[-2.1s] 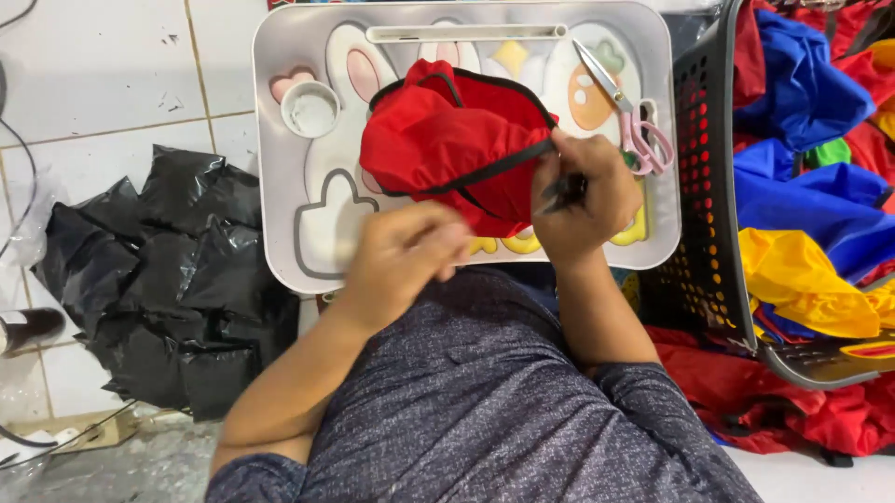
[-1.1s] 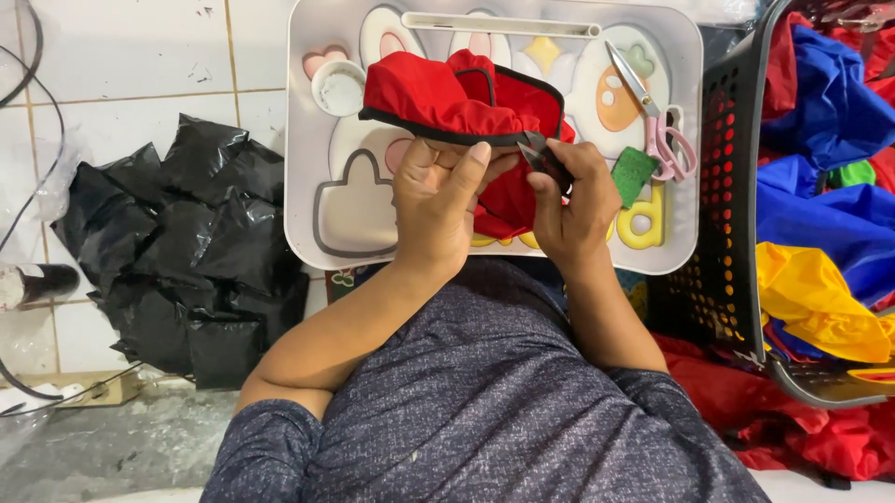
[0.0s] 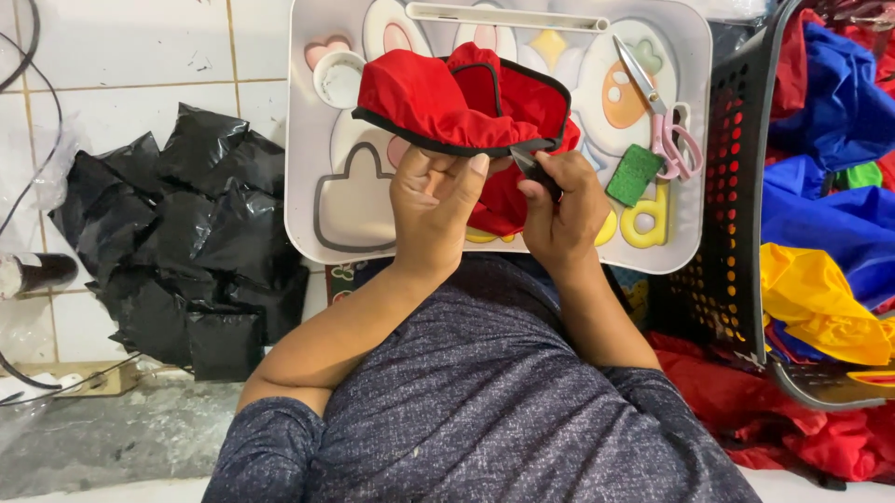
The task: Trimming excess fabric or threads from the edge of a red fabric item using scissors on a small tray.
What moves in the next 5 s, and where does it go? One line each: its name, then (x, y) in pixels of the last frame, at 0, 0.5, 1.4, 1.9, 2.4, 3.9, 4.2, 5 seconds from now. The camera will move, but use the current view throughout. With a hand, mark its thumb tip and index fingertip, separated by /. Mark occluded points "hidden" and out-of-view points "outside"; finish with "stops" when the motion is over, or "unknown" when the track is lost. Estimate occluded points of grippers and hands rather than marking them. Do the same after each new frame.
small black thread snips: (536, 169) (532, 174) (566, 189) (531, 226) (557, 183) (515, 172) stops
left hand: (482, 163)/(475, 143) (479, 168)/(475, 146) (381, 136)/(400, 120) (478, 153)/(488, 157) (469, 154)/(464, 144) (464, 164)/(467, 161) (463, 164)/(469, 166) (469, 171)/(472, 179)
right hand: (521, 181)/(539, 153) (523, 185)/(538, 155) (565, 143)/(561, 144) (516, 179)/(521, 172) (506, 159)/(532, 169) (504, 183)/(519, 149) (505, 179)/(519, 153) (504, 191)/(518, 158)

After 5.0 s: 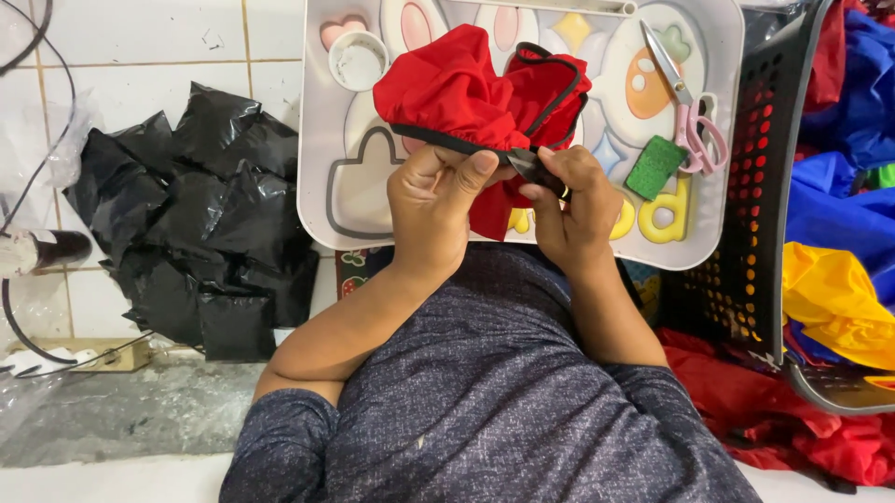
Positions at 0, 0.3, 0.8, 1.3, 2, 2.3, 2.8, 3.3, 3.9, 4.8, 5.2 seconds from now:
small black thread snips: (534, 169) (563, 167) (535, 168) (569, 163) (540, 170) (536, 171) stops
left hand: (488, 159)/(491, 168) (484, 153)/(488, 157) (491, 155)/(494, 159) (484, 151)/(487, 153) (470, 147)/(471, 147) stops
right hand: (523, 182)/(540, 147) (546, 180)/(563, 142) (528, 181)/(547, 144) (555, 173)/(571, 139) (532, 181)/(548, 146) (528, 180)/(547, 145) (529, 181)/(544, 150) (527, 185)/(546, 148) (526, 181)/(542, 149) (516, 184)/(531, 154) (523, 187)/(540, 151)

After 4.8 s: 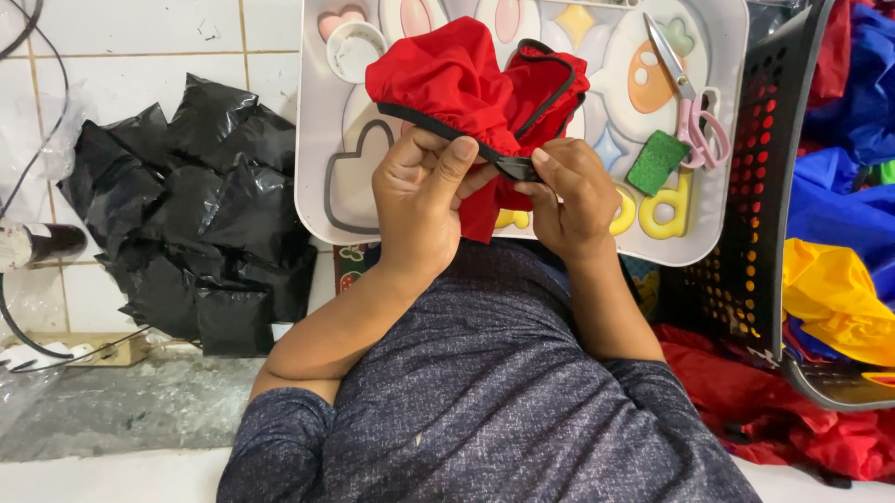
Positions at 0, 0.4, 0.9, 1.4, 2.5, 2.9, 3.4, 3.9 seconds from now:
red fabric item with black trim: (475, 95) (474, 96) (475, 97) (475, 96) (472, 98) (484, 109) (486, 115) (494, 121)
small black thread snips: (523, 169) (529, 171) (523, 170) (521, 171) (575, 183) (559, 200) (562, 224) (537, 239)
left hand: (465, 146)/(469, 146) (463, 144)/(467, 145) (466, 144)/(469, 148) (465, 145)/(469, 145) (473, 149)/(466, 138) (495, 172)/(488, 168) (512, 168)/(514, 160) (503, 156)/(519, 167)
right hand: (514, 180)/(530, 150) (521, 183)/(539, 147) (516, 181)/(532, 147) (518, 183)/(532, 151) (520, 189)/(561, 160) (533, 151)/(540, 148) (548, 163)/(556, 165) (520, 188)/(525, 182)

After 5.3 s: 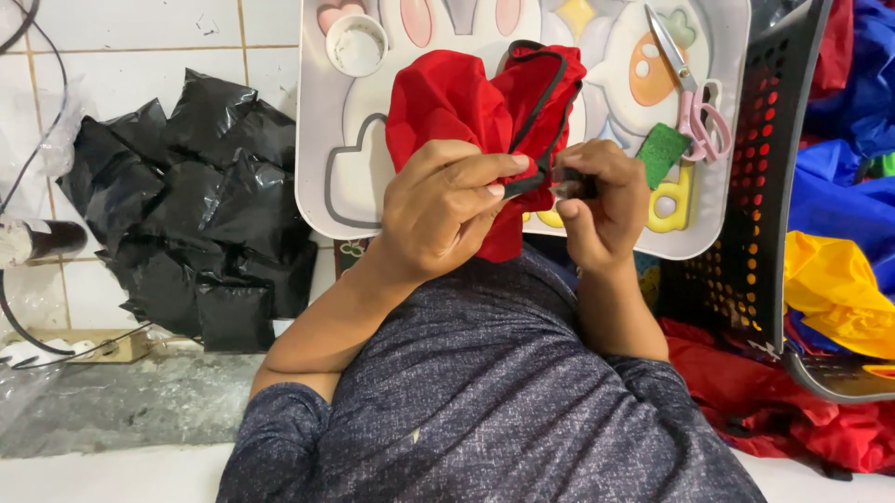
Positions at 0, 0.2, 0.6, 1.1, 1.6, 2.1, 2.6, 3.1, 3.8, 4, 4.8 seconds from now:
small black thread snips: (576, 184) (565, 194) (556, 195) (559, 196) (549, 196) (570, 193) (552, 198) (548, 198) (547, 200) (538, 199) (547, 199)
left hand: (513, 178)/(500, 190) (510, 176)/(496, 190) (499, 181)/(497, 194) (491, 177)/(492, 193) (487, 178)/(492, 192) (487, 185)/(480, 196) (484, 181)/(481, 200) (478, 185)/(485, 203) (481, 181)/(490, 202) (485, 184)/(489, 200) (471, 186)/(483, 205)
right hand: (567, 209)/(573, 164) (546, 215)/(560, 171) (543, 212)/(555, 171) (550, 209)/(560, 174) (536, 212)/(547, 177) (558, 211)/(567, 174) (539, 210)/(550, 177) (533, 219)/(545, 177) (532, 215)/(548, 176) (523, 217)/(540, 176) (531, 211)/(545, 178)

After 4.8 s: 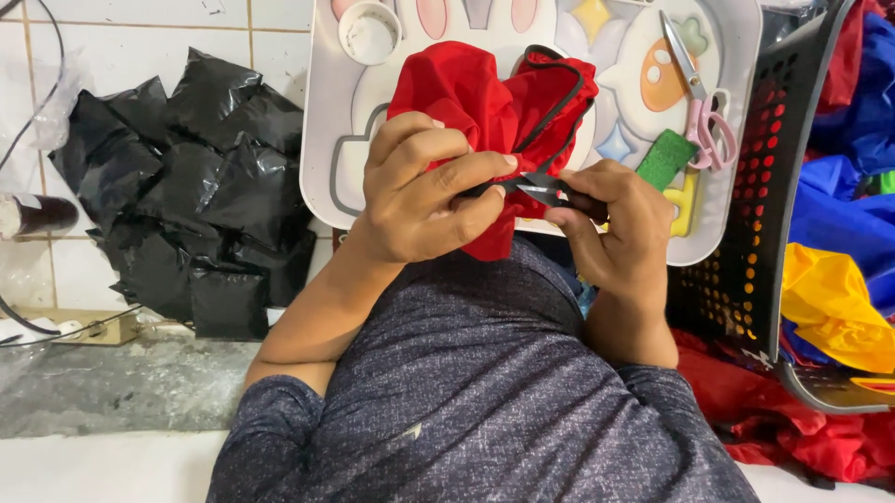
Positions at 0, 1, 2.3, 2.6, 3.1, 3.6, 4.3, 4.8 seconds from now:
red fabric item with black trim: (492, 119) (505, 123) (586, 82) (580, 83) (595, 64) (577, 57) (585, 57) (589, 59)
small black thread snips: (562, 196) (626, 180) (696, 107) (681, 92) (707, 96) (631, 69) (625, 78) (619, 84)
left hand: (489, 178)/(499, 198) (504, 160)/(514, 157) (621, 4)/outside (623, 35)/outside (600, 19)/outside outside outside (624, 1)/(627, 5)
right hand: (545, 208)/(561, 174) (611, 191)/(644, 159) (697, 33)/(677, 45) (639, 43)/(644, 23) (683, 44)/(700, 39) (627, 87)/(652, 35) (611, 92)/(629, 55) (612, 98)/(623, 64)

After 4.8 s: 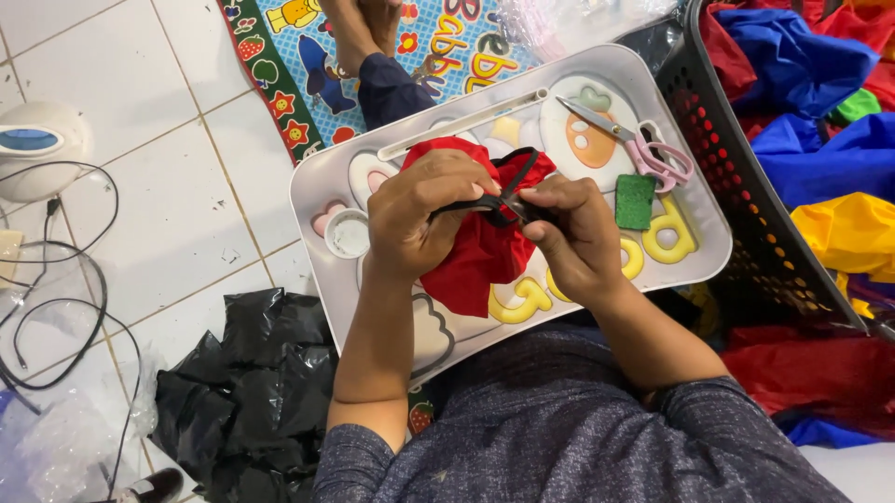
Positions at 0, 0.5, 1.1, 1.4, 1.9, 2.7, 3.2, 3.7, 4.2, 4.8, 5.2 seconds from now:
red fabric item with black trim: (481, 235) (483, 233) (503, 232) (492, 218) (487, 234) (480, 236) (481, 236) (477, 239) (472, 238) (490, 236) (492, 249)
small black thread snips: (531, 211) (533, 208) (560, 214) (520, 253) (537, 205) (533, 209) (534, 212) (531, 215) (550, 208) (574, 217) (561, 237)
left hand: (482, 191)/(487, 192) (486, 190)/(490, 191) (500, 179)/(485, 186) (471, 157)/(464, 166) (487, 180)/(480, 182) (494, 193)/(490, 191) (488, 196)/(485, 191) (486, 201)/(481, 193) (485, 200)/(458, 198) (488, 195)/(500, 192) (498, 200)/(499, 198)
right hand: (530, 224)/(527, 195) (531, 223)/(529, 194) (508, 206)/(525, 188) (492, 246)/(506, 220) (531, 219)/(523, 180) (527, 218)/(517, 188) (529, 220)/(518, 192) (529, 225)/(516, 195) (544, 222)/(537, 180) (544, 223)/(552, 189) (500, 244)/(507, 216)

